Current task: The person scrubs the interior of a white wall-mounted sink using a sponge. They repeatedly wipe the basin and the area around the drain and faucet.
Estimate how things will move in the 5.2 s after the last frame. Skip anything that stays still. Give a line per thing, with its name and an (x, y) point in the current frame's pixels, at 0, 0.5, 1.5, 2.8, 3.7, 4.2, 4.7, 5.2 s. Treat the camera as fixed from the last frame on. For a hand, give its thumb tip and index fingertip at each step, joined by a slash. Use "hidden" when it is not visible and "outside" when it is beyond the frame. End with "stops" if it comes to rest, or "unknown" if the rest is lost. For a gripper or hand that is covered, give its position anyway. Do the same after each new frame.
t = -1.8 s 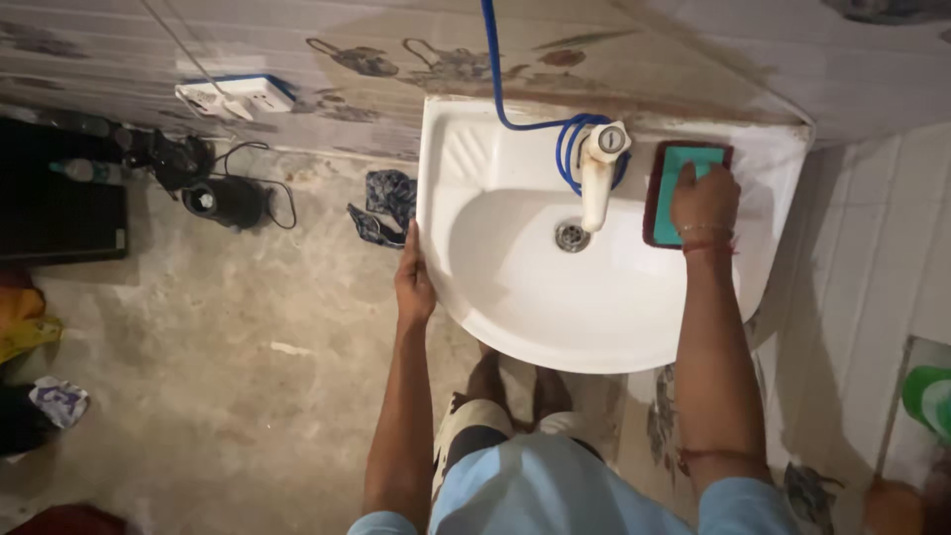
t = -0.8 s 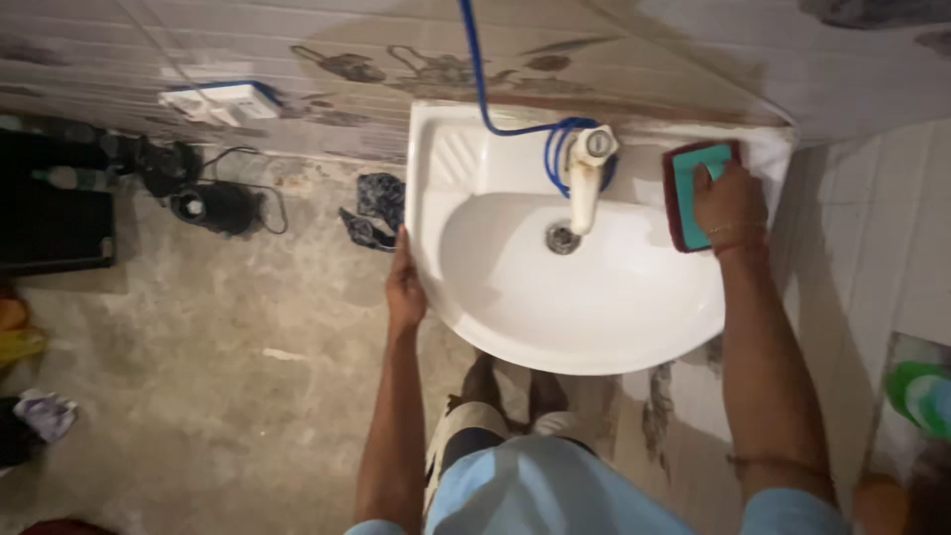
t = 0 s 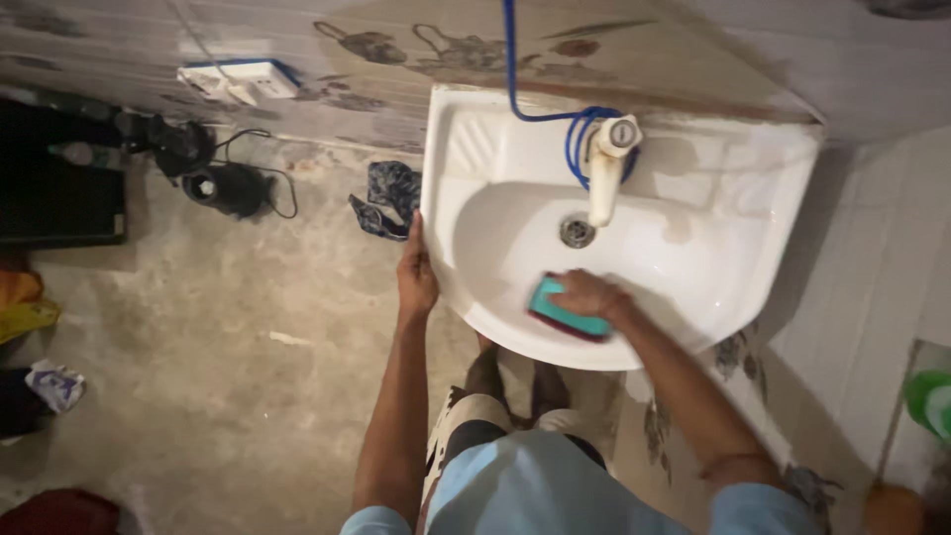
teal and maroon scrubbing sponge: (571, 308) (538, 294) (518, 293) (576, 296) (529, 287) (584, 299) (509, 290) (528, 313)
right hand: (551, 300)/(563, 299) (531, 288)/(531, 265) (511, 274)/(516, 251) (574, 294)/(565, 273) (525, 281)/(521, 259) (575, 293)/(572, 267) (507, 276)/(506, 255) (524, 299)/(519, 279)

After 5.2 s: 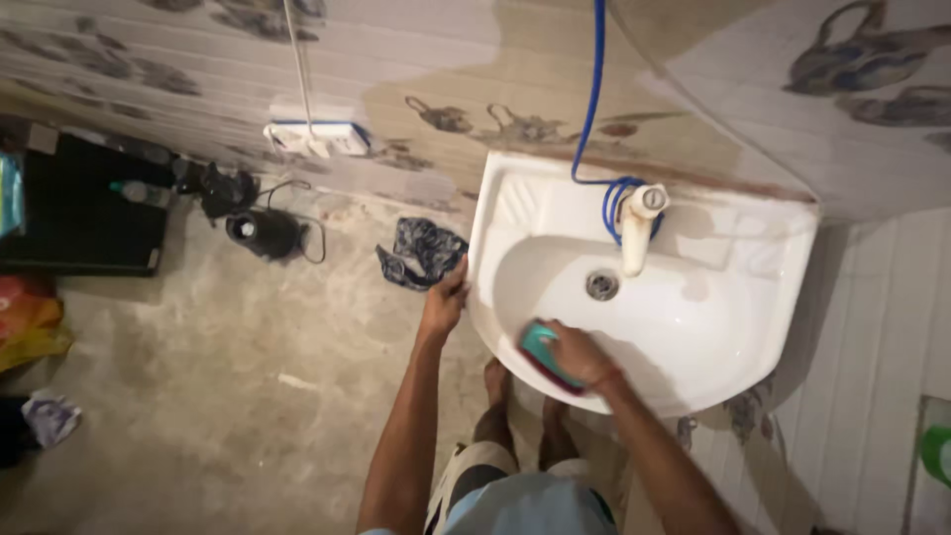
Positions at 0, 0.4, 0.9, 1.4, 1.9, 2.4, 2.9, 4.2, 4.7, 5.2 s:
teal and maroon scrubbing sponge: (553, 355) (507, 267) (526, 260) (583, 231) (569, 223) (566, 241) (516, 244) (527, 293) (638, 364) (612, 353)
right hand: (549, 341)/(544, 322) (500, 254)/(510, 234) (521, 245)/(524, 230) (581, 216)/(593, 202) (566, 205)/(576, 188) (563, 230)/(574, 210) (508, 239)/(515, 220) (533, 279)/(540, 264) (629, 358)/(618, 342) (605, 350)/(594, 331)

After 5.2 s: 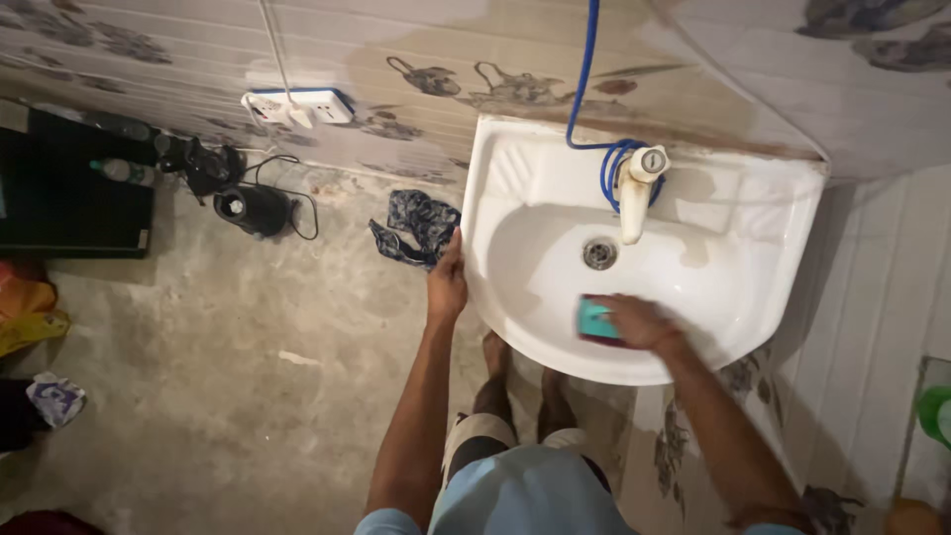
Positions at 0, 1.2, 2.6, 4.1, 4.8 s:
teal and maroon scrubbing sponge: (611, 321) (647, 333) (604, 329) (581, 263) (564, 271)
right hand: (604, 319)/(593, 299) (626, 328)/(631, 313) (585, 320)/(588, 310) (577, 269)/(582, 254) (562, 272)/(568, 262)

